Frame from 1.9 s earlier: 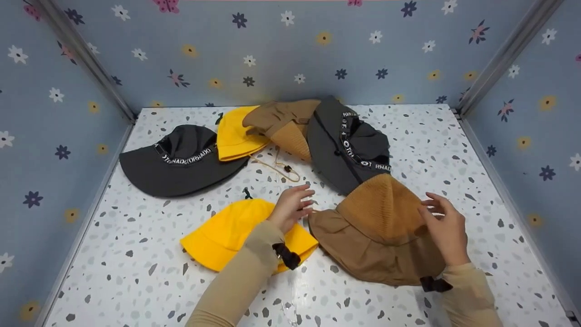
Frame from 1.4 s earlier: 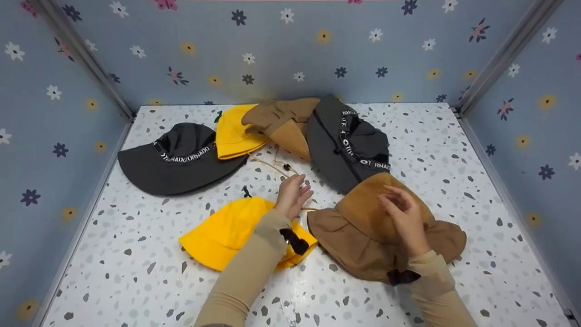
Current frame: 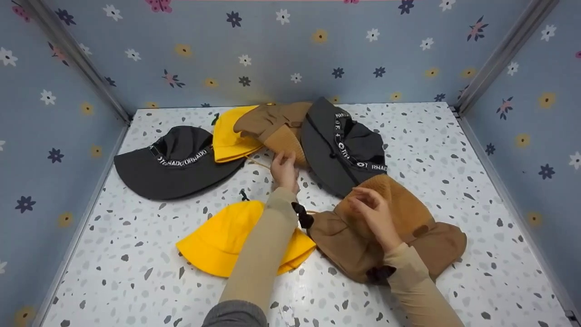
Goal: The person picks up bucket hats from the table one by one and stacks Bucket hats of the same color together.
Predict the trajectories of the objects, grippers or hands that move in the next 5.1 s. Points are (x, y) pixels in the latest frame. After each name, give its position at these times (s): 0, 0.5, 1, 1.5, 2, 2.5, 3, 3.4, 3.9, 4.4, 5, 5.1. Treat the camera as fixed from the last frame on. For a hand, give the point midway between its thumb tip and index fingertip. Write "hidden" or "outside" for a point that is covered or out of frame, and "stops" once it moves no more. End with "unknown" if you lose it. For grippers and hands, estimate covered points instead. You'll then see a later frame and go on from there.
brown bucket hat with mesh crown: (277, 129) (276, 132) (272, 132) (270, 133) (265, 140) (259, 145) (272, 149) (294, 153) (302, 152) (310, 146) (319, 148) (320, 148)
left hand: (282, 147) (280, 150) (278, 149) (274, 146) (266, 151) (259, 157) (270, 162) (285, 169) (291, 168) (293, 164) (290, 155) (290, 154)
right hand: (345, 191) (323, 195) (321, 192) (322, 188) (323, 186) (321, 184) (315, 178) (319, 170) (321, 169) (324, 172) (336, 178) (338, 179)

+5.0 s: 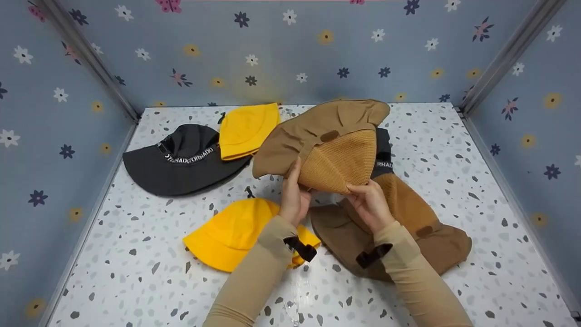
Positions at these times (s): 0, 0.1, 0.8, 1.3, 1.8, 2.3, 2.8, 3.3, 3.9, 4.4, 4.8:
brown bucket hat with mesh crown: (325, 145) (326, 145) (321, 147) (323, 151) (328, 151) (331, 152) (340, 151) (346, 151) (350, 154) (348, 162) (345, 171)
left hand: (296, 152) (295, 152) (297, 158) (306, 162) (314, 164) (312, 162) (306, 166) (293, 163) (298, 158) (302, 159) (308, 170)
right hand: (341, 176) (343, 177) (346, 175) (340, 167) (342, 164) (346, 163) (356, 160) (363, 158) (367, 160) (365, 163) (364, 167)

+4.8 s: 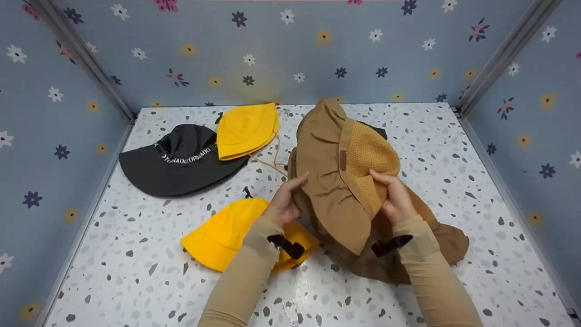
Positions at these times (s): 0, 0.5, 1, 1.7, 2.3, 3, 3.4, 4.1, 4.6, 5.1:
brown bucket hat with mesh crown: (343, 171) (342, 174) (339, 170) (321, 157) (307, 150) (319, 157) (320, 156) (329, 164) (330, 165) (333, 167)
left hand: (307, 169) (309, 184) (310, 179) (304, 171) (297, 165) (316, 173) (319, 176) (307, 167) (296, 162) (289, 159)
right hand: (362, 167) (362, 167) (366, 161) (359, 170) (366, 169) (343, 172) (345, 172) (354, 174) (355, 175) (360, 176)

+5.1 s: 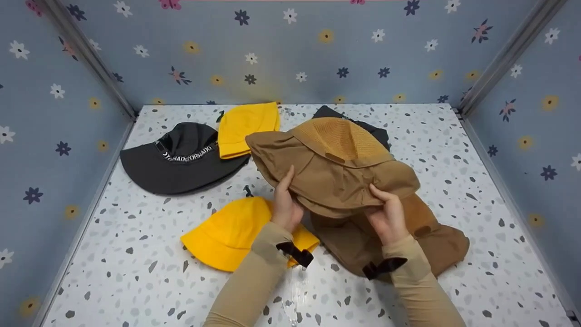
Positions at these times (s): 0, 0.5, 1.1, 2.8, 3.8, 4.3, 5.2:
brown bucket hat with mesh crown: (334, 166) (343, 167) (362, 175) (398, 216) (393, 223) (394, 224) (387, 225)
left hand: (290, 158) (301, 161) (302, 160) (327, 192) (322, 202) (341, 195) (352, 207)
right hand: (361, 175) (377, 172) (400, 178) unknown

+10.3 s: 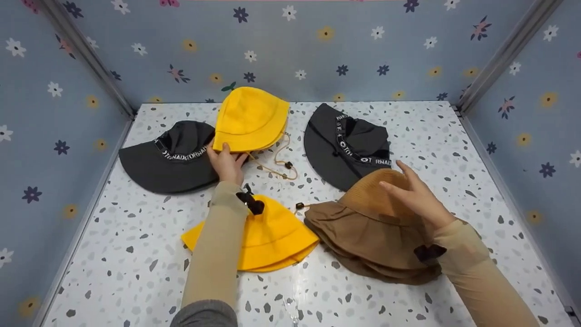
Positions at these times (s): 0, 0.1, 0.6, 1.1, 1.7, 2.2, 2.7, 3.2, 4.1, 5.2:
yellow bucket hat with chin cord: (251, 120) (252, 119) (269, 122) (299, 120) (315, 126) (317, 129) (319, 131) (312, 137) (306, 145) (297, 149)
left hand: (214, 135) (215, 135) (228, 132) (251, 130) (263, 132) (265, 132) (266, 131) (269, 134) (271, 139) (262, 143)
right hand: (383, 166) (378, 162) (350, 147) (335, 137) (337, 130) (336, 136) (335, 139) (324, 147) (318, 157) (326, 170)

